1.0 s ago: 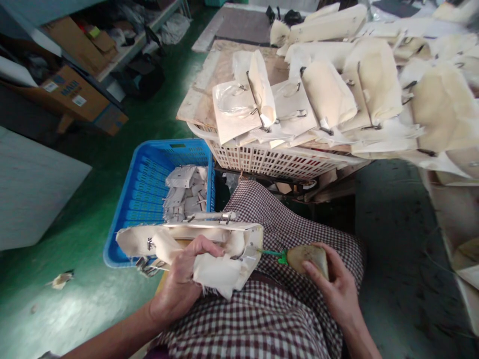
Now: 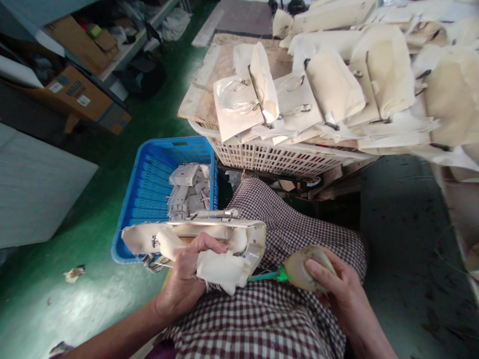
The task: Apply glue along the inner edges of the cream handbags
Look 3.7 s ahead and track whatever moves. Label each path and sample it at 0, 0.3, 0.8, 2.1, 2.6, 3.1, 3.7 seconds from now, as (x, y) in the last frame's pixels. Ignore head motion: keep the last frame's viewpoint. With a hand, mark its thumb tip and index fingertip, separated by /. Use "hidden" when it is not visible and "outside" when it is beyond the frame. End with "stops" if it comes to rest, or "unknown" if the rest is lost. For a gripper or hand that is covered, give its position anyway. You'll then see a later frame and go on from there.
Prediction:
glue bottle with green nozzle: (305, 269) (304, 269) (307, 263) (309, 264) (309, 269) (306, 261) (312, 260)
left hand: (212, 245)/(219, 254) (213, 242)/(220, 250) (214, 242)/(220, 250) (217, 245)/(221, 249) (215, 243)/(221, 248) (215, 241)/(222, 248) (220, 236)/(222, 242)
right hand: (308, 259)/(303, 259) (309, 260)/(303, 259) (309, 255)/(305, 252) (310, 259)/(312, 253) (312, 265)/(313, 255) (306, 259)/(315, 249) (311, 261)/(320, 251)

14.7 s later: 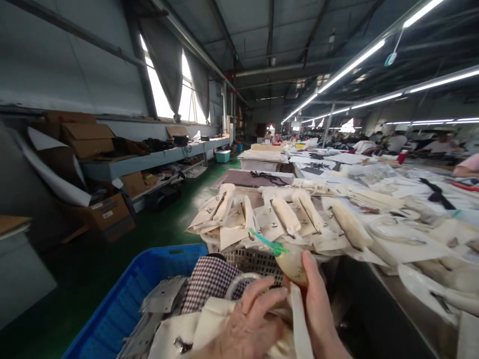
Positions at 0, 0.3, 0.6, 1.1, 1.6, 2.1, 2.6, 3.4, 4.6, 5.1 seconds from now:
glue bottle with green nozzle: hidden (277, 261) (309, 253) (309, 304) (297, 323) (275, 305) (263, 290) (257, 280) (258, 284) (254, 289)
cream handbag: (213, 329) (210, 319) (230, 318) outside outside outside outside outside outside outside
left hand: (272, 322)/(282, 318) (283, 344)/(288, 338) (225, 268)/(234, 260) (210, 293)/(215, 298) (195, 318)/(200, 320) (176, 318)/(188, 313) (175, 321)/(189, 312) (174, 323)/(177, 325) (172, 320)/(181, 322) (173, 320)/(181, 322)

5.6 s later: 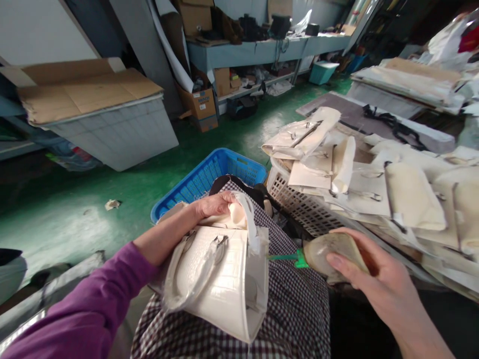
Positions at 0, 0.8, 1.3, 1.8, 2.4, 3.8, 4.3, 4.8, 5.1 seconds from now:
glue bottle with green nozzle: (332, 256) (335, 261) (330, 263) (333, 272) (336, 282) hidden (319, 273) (303, 257) (300, 258)
cream handbag: (219, 268) (218, 268) (219, 267) (220, 267) (221, 267) (205, 253) (190, 284) (189, 289) (188, 289)
left hand: (239, 218)/(246, 217) (239, 217)/(239, 219) (240, 218)/(241, 219) (240, 218)/(244, 218) (240, 218)/(238, 219) (211, 252)/(221, 255) (200, 281)/(204, 278) (213, 285)/(215, 283) (215, 282)/(217, 282)
right hand: (330, 251)/(333, 237) (334, 255)/(338, 241) (328, 256)/(331, 243) (330, 269)/(332, 251) (331, 286)/(328, 261) unknown

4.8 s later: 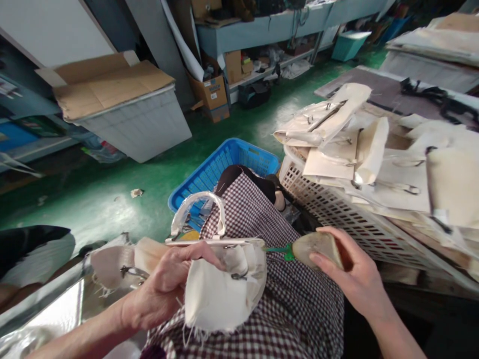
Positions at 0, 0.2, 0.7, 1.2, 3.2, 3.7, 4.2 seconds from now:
glue bottle with green nozzle: (316, 251) (312, 252) (314, 248) (315, 256) (323, 288) (323, 283) (325, 290)
right hand: (314, 253)/(318, 234) (313, 255)/(313, 236) (314, 251)/(316, 232) (316, 255)/(318, 237) (323, 277)/(316, 269) (320, 271)/(318, 266) (325, 280)/(321, 268)

